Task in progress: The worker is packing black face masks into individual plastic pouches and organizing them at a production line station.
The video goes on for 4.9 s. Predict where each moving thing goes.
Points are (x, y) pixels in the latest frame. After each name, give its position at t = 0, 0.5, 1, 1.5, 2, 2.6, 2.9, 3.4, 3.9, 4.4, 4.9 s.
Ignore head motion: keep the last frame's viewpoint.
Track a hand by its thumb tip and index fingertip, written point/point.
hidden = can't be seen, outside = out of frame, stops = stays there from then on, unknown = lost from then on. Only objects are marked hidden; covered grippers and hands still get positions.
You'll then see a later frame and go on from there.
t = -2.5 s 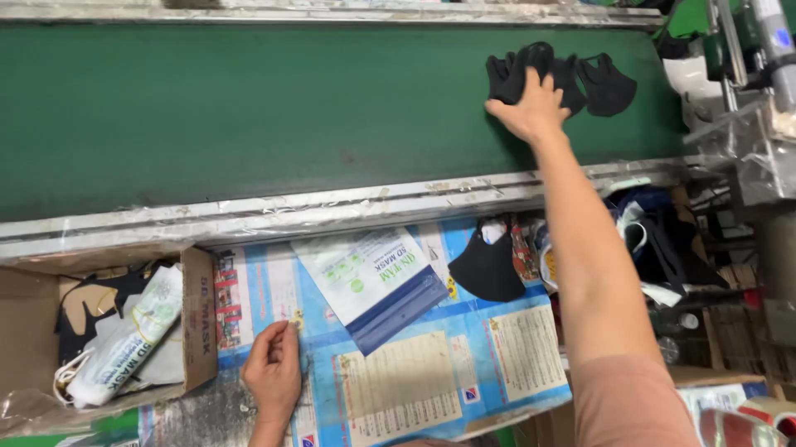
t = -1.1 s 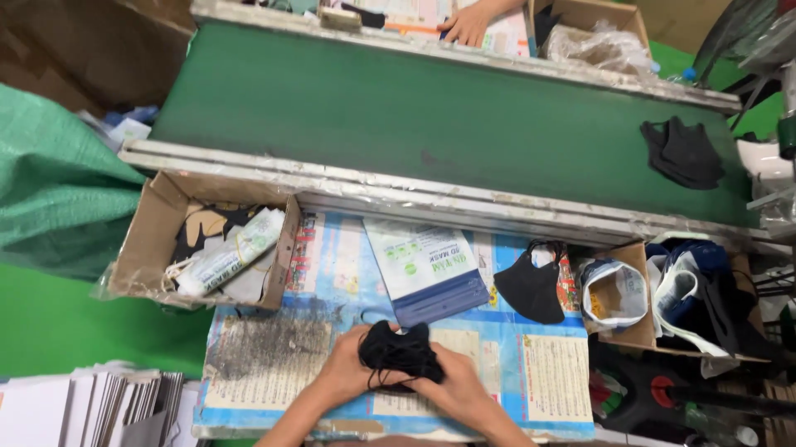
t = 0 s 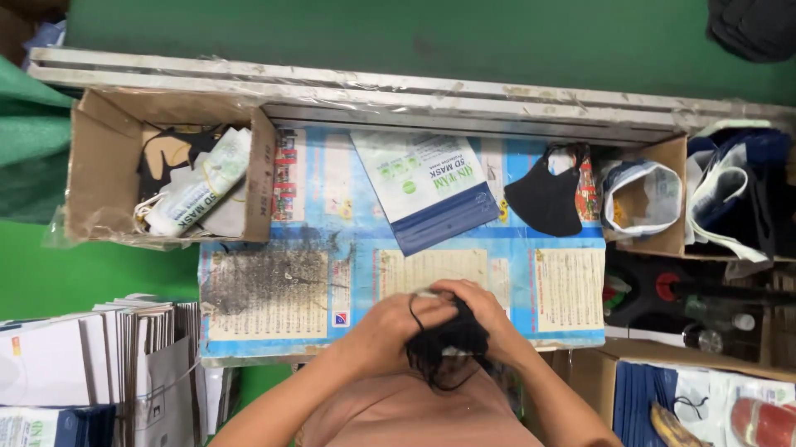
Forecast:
stack of black face masks: (448, 340) (451, 308) (523, 240) (493, 244) (445, 258) (455, 236) (453, 253) (491, 290) hidden hidden hidden
white and blue mask pouch: (425, 186) (425, 186) (419, 193) (413, 193) (403, 195) (392, 192) (383, 212) (409, 229) (435, 282) (458, 312) (455, 309)
left hand: (431, 344)/(452, 311) (417, 293)/(441, 272) (430, 241)/(430, 235) (428, 230)/(425, 224) (401, 226)/(395, 228) (418, 252)/(414, 243) (404, 229)/(400, 234) (436, 276)/(429, 272) (483, 323)/(473, 309) (463, 287)/(479, 284) (464, 267)/(468, 253)
right hand: (444, 326)/(438, 286) (455, 304)/(449, 260) (493, 246)/(485, 235) (474, 251)/(471, 239) (438, 274)/(435, 262) (440, 260)/(433, 244) (440, 265)/(437, 251) (457, 276)/(450, 267) (471, 291)/(475, 293) (501, 277)/(492, 262) (487, 281)/(470, 263)

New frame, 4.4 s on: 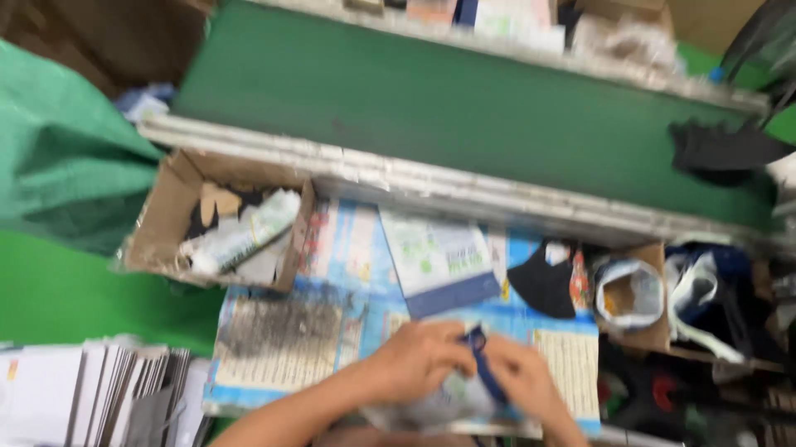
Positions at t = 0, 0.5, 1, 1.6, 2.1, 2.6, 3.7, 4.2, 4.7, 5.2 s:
white and blue mask pouch: (448, 387) (445, 376) (420, 395) (435, 380) (440, 375) (440, 383) hidden hidden hidden hidden
stack of black face masks: (721, 151) (721, 151) (721, 151) (721, 151) (721, 151) (721, 151) (721, 151) (559, 109) (411, 333) (404, 324)
left hand: (453, 355)/(468, 353) (456, 333)/(460, 325) (468, 381)/(462, 378) (468, 356)/(466, 351) (470, 346)/(461, 341) (469, 369)/(469, 358) (318, 327)/(314, 321) (336, 338)/(327, 321) (394, 362)/(396, 329) (355, 328)/(387, 324)
right hand: (488, 362)/(480, 347) (476, 359)/(461, 339) (436, 381)/(439, 318) (473, 370)/(475, 347) (476, 379)/(479, 362) (479, 381)/(476, 369) (484, 162)/(510, 105) (544, 151)/(547, 139) (438, 373)/(441, 315) (425, 369)/(434, 336)

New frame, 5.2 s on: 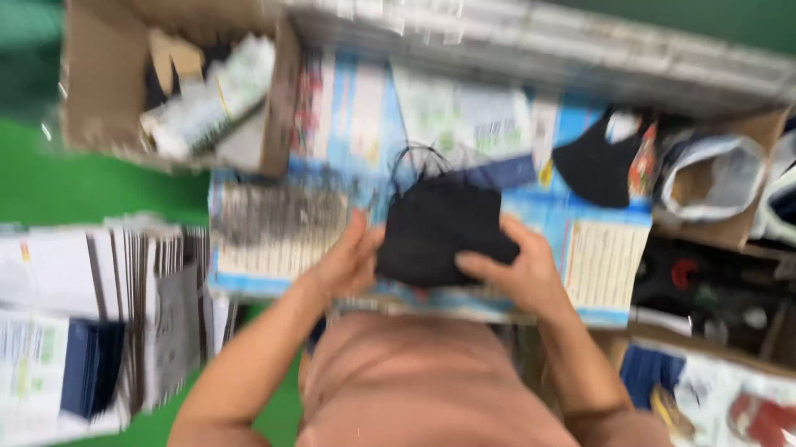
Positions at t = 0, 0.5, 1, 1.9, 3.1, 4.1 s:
stack of black face masks: (442, 231) (434, 274) (486, 277) (536, 192) hidden hidden
white and blue mask pouch: (464, 128) (464, 128) (464, 128) (502, 121) (519, 236) (579, 217)
left hand: (379, 224)/(419, 213) (423, 284)/(434, 247) (456, 266)/(481, 243) (461, 199)/(466, 188) (541, 314)/(547, 256) (490, 210)/(480, 208)
right hand: (464, 263)/(476, 224) (440, 280)/(439, 240) (496, 287)/(489, 234) (489, 219)/(482, 205) (497, 290)/(512, 241) (527, 290)/(529, 287)

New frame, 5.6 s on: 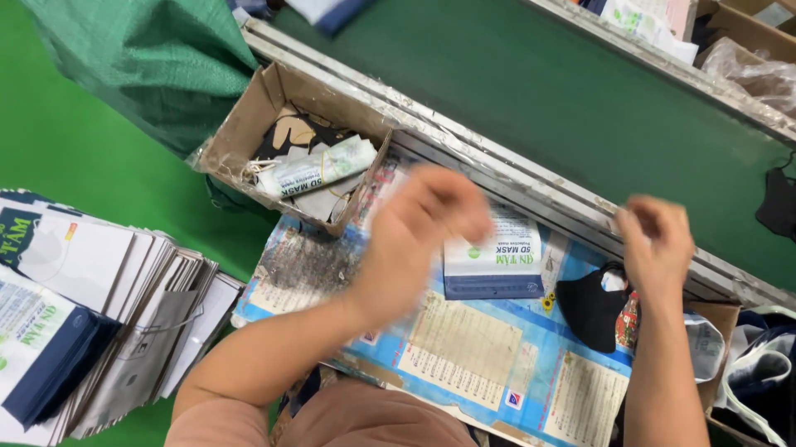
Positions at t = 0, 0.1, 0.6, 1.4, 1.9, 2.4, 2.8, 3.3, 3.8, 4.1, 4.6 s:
stack of black face masks: (780, 201) (780, 201) (780, 201) (780, 201) (780, 201) (780, 201) (757, 134) (671, 217) (495, 333) (480, 347) (494, 366)
left hand: (476, 216)/(474, 201) (541, 307)/(535, 282) (611, 341)/(595, 329) (515, 353)/(510, 351) (512, 351)/(508, 352) (512, 354)/(507, 354) (514, 352)/(508, 353) (502, 344)/(497, 292) (454, 346)/(469, 293) (440, 356)/(456, 328) (411, 304)/(449, 342)
right hand: (624, 213)/(633, 208) (652, 173)/(670, 164) (623, 187)/(642, 183) (568, 174)/(594, 154) (563, 174)/(585, 154) (565, 178)/(592, 147) (662, 163)/(705, 139) (625, 261)/(625, 252) (469, 359)/(484, 317) (477, 379)/(478, 328) (500, 427)/(501, 369)

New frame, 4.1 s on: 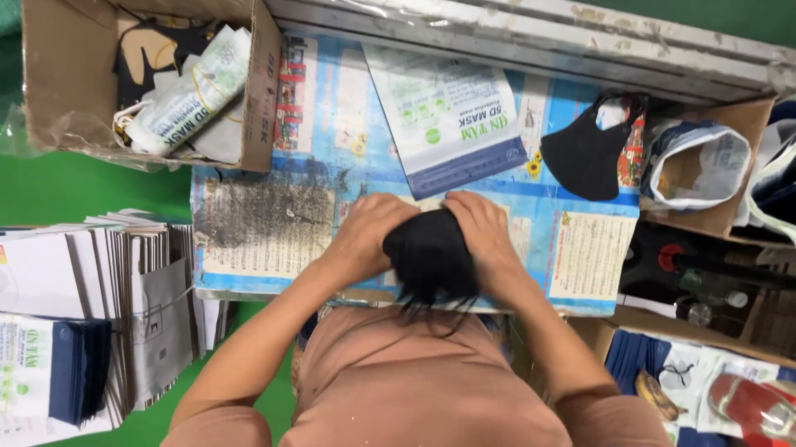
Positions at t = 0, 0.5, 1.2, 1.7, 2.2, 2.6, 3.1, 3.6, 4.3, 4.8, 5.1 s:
stack of black face masks: (432, 257) (451, 273) (443, 287) (455, 282) (566, 201) (563, 220) (559, 293) (522, 295) hidden hidden hidden
white and blue mask pouch: (445, 118) (445, 118) (445, 118) (445, 118) (456, 122) (459, 121) (461, 170) (444, 242) (495, 310) (459, 324) (466, 299)
left hand: (410, 256)/(418, 224) (347, 222)/(408, 247) (429, 288)/(446, 249) (437, 287)/(453, 258) (449, 187)/(460, 169) (455, 181)/(457, 178) (491, 217)/(484, 217) (486, 276)/(488, 264) (493, 283)/(489, 271) (507, 268)/(496, 261) (482, 233)/(475, 222)
right hand: (456, 267)/(446, 214) (478, 322)/(473, 262) (458, 265)/(452, 231) (464, 279)/(456, 236) (516, 215)/(508, 199) (504, 223)/(507, 196) (506, 218)/(505, 197) (476, 260)/(477, 225) (525, 281)/(547, 242) (508, 262)/(510, 256) (527, 258)/(527, 252)

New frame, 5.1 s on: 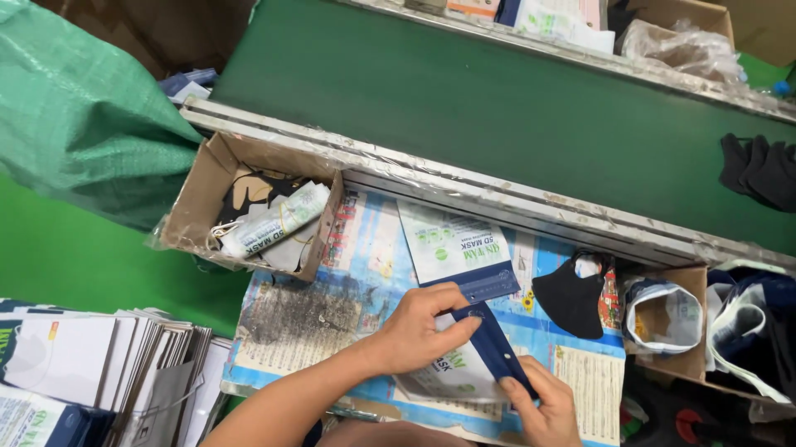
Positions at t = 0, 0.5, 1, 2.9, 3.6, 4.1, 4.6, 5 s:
white and blue mask pouch: (463, 360) (467, 354) (216, 30) hidden hidden hidden hidden hidden
stack of black face masks: (761, 170) (761, 170) (761, 170) (761, 170) (761, 170) (623, 128) (538, 246) (412, 353)
left hand: (474, 324)/(469, 317) (460, 300)/(454, 282) (374, 214)/(378, 215) unknown
right hand: (509, 375)/(510, 371) (539, 377)/(538, 370) (537, 325)/(536, 327) (494, 180)/(501, 177) (543, 178)/(586, 141) (590, 170)/(595, 155) (541, 296)/(554, 257) (447, 389)/(461, 334)

